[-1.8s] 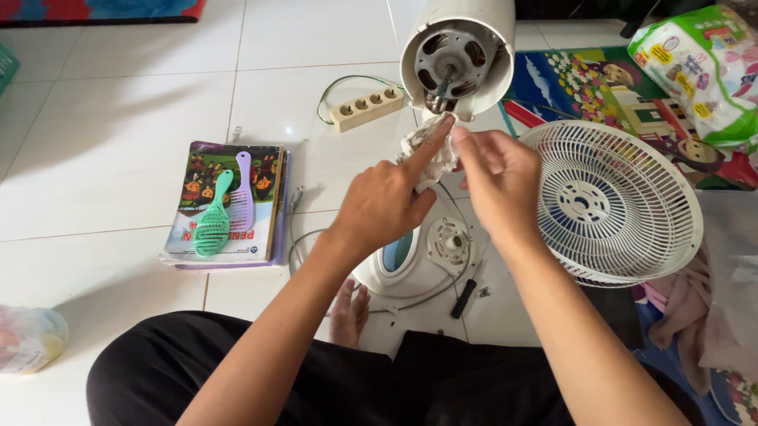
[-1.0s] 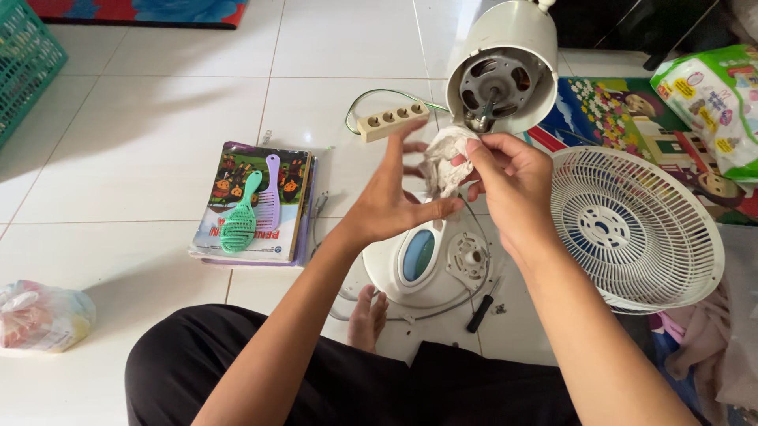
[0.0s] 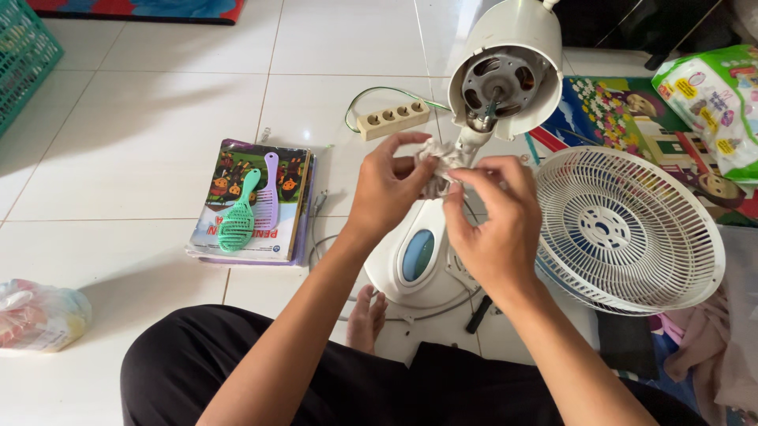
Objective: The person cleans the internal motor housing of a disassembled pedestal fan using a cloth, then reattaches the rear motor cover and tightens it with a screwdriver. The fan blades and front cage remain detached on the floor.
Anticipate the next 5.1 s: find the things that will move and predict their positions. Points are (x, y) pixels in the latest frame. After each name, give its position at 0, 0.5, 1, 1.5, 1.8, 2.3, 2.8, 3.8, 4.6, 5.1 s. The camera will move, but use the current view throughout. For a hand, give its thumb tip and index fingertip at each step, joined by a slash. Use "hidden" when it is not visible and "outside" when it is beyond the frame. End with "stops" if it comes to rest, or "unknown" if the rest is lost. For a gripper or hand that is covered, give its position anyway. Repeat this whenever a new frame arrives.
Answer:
crumpled white cloth: (439, 167) (463, 161) (463, 159) (490, 128) (472, 133) (463, 130) (451, 132) (444, 136) stops
white pedestal fan body: (467, 144) (467, 144) (467, 144) (467, 144) (456, 156) (450, 165) stops
left hand: (431, 159)/(427, 141) (453, 145)/(455, 129) (441, 143)/(452, 124) (487, 96)/outside (471, 78)/outside (488, 82)/outside (483, 79)/outside (486, 75)/outside stops
right hand: (455, 190)/(454, 171) (441, 169)/(462, 129) (442, 158)/(454, 126) (486, 137)/(496, 127) (466, 141)/(469, 115) (458, 127)/(463, 100) (419, 133)/(447, 111) (413, 143)/(457, 111) (415, 146)/(452, 93) (419, 153)/(456, 93)

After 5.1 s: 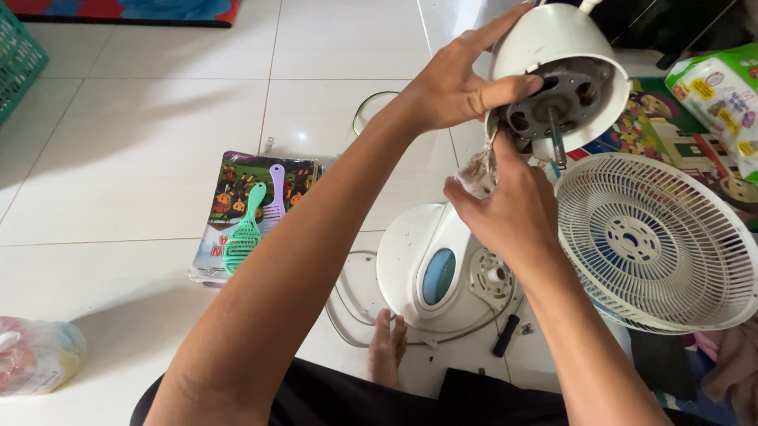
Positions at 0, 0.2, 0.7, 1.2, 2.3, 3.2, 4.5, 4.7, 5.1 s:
crumpled white cloth: (477, 170) (477, 162) (476, 169) (473, 171) (473, 166) (461, 181) hidden hidden hidden
white pedestal fan body: (471, 191) (473, 189) (476, 193) (471, 196) (473, 193) (466, 191) (477, 191) (483, 189) (492, 191)
left hand: (528, 92)/(521, 7) (530, 96)/(518, 9) (540, 86)/outside (530, 93)/(518, 7) (535, 85)/(518, 5) (531, 82)/(522, 10) (519, 79)/(513, 14) (522, 75)/(519, 10) (506, 59)/(507, 22)
right hand: (448, 183)/(489, 116) (445, 172)/(487, 117) (446, 183)/(492, 119) (443, 188)/(483, 131) (443, 171)/(474, 112) (484, 139)/(483, 102) (426, 156)/(481, 75) (432, 171)/(487, 95) (438, 133)/(502, 57)

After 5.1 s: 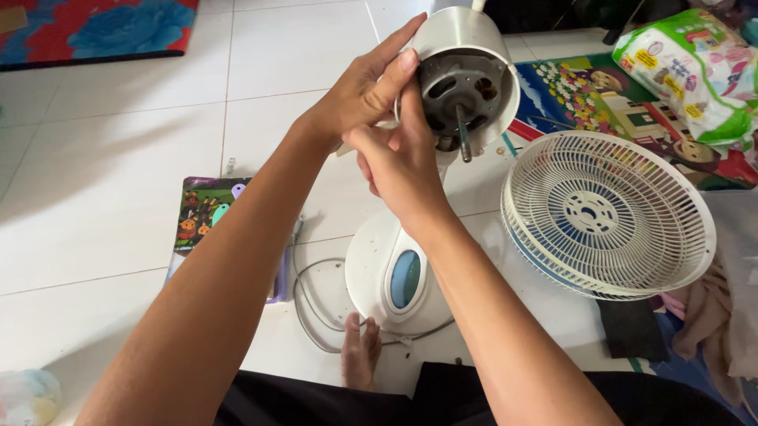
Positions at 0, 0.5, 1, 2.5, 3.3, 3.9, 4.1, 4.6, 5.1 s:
crumpled white cloth: hidden (419, 156) (419, 159) (424, 162) (434, 188) (443, 196) (410, 194) (335, 214) (330, 203)
left hand: (408, 58)/(419, 22) (339, 71)/(357, 68) (407, 160)/(417, 167) (410, 165)/(419, 168) (418, 178)/(422, 171) (423, 202)/(419, 183) (391, 196)/(390, 187) (330, 223)/(323, 219) (379, 246)/(372, 230)
right hand: (352, 134)/(410, 55) (412, 175)/(405, 152) (426, 194)/(429, 161) (445, 168)/(436, 167) (437, 207)/(437, 179) (438, 208)/(442, 194) (435, 209)/(437, 197) (399, 243)/(424, 224) (412, 237)/(423, 228)

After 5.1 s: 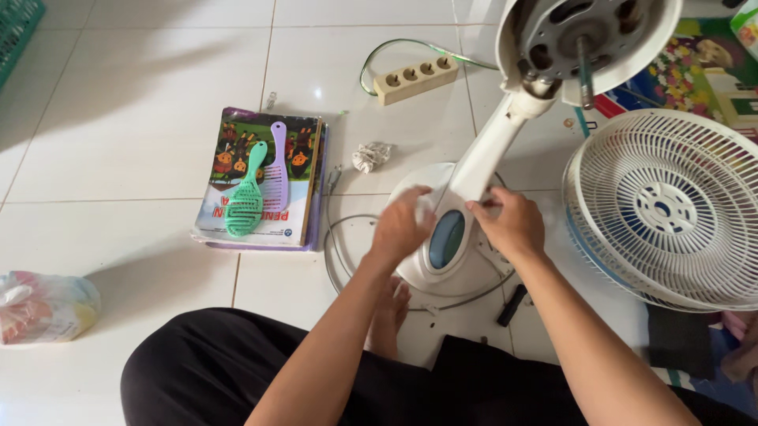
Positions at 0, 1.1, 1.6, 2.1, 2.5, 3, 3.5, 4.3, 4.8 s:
white pedestal fan body: (489, 148) (504, 148) (512, 148) stops
round white slotted motor cover: hidden (511, 244) (548, 220) (679, 185) (717, 209) (661, 83) (641, 80) (652, 61) (625, 66)
left hand: (432, 211)/(426, 193) (478, 239)/(485, 222) (522, 216)/(516, 199) (602, 192)/(602, 176) (609, 196)/(590, 171) (556, 55)/(528, 38) (555, 72)/(534, 51) (578, 18)/outside (395, 292)/(398, 285)
right hand: (471, 207)/(483, 200) (523, 260)/(529, 237) (551, 244)/(573, 219) (663, 209)/outside (668, 230)/outside (596, 114)/outside (599, 116)/outside (583, 93)/outside (569, 99)/outside

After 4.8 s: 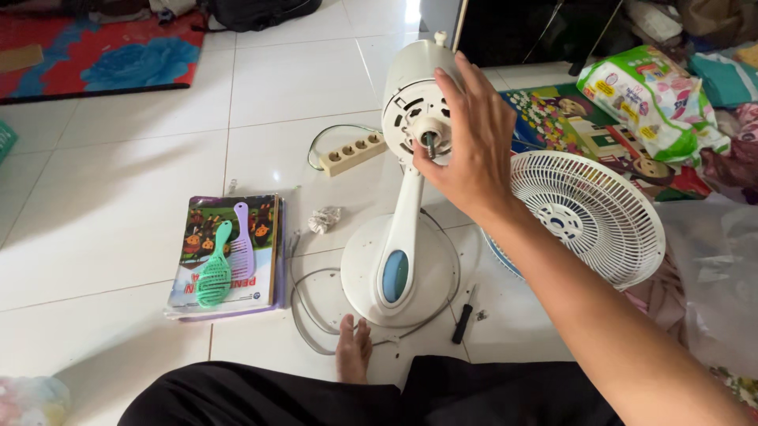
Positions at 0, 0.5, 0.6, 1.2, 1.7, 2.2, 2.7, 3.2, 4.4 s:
white pedestal fan body: (411, 192) (411, 192) (411, 192) (411, 192) (411, 192) (411, 192) (411, 192) (405, 181) (395, 187)
round white slotted motor cover: (424, 124) (425, 119) (424, 118) (426, 116) (425, 118) (420, 118) (430, 115) (436, 113) (429, 119)
left hand: (347, 318)/(352, 317) (353, 316)/(359, 313) (353, 315)/(357, 313) (352, 317)/(359, 315) (351, 318)/(357, 314) (336, 144)/(317, 99) (403, 113)/(404, 54) (399, 100)/(391, 63) (402, 116)/(381, 75)
right hand: (418, 146)/(442, 73) (414, 141)/(439, 68) (414, 140)/(437, 68) (417, 143)/(437, 69) (411, 143)/(438, 70) (406, 141)/(438, 67) (397, 136)/(442, 60) (429, 150)/(477, 46) (453, 94)/(460, 64)

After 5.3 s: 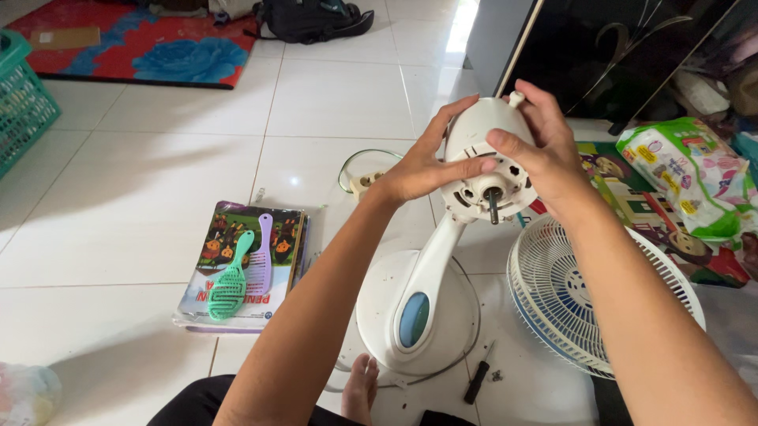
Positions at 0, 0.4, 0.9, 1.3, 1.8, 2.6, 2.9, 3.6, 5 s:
round white slotted motor cover: (489, 187) (491, 185) (489, 185) (490, 186) (496, 173) (501, 174) (500, 174) (503, 176) (492, 174)
left hand: (490, 170)/(474, 98) (487, 170)/(475, 98) (485, 170)/(473, 100) (484, 170)/(473, 103) (453, 207)/(451, 83) (441, 204)/(460, 107) (443, 211)/(466, 103) (447, 203)/(464, 97) (482, 216)/(441, 99)
right hand: (490, 134)/(517, 84) (492, 134)/(519, 84) (485, 147)/(512, 85) (485, 148)/(512, 88) (521, 159)/(537, 102) (468, 218)/(486, 165) (472, 216)/(487, 165) (473, 214)/(488, 167) (499, 223)/(540, 127)

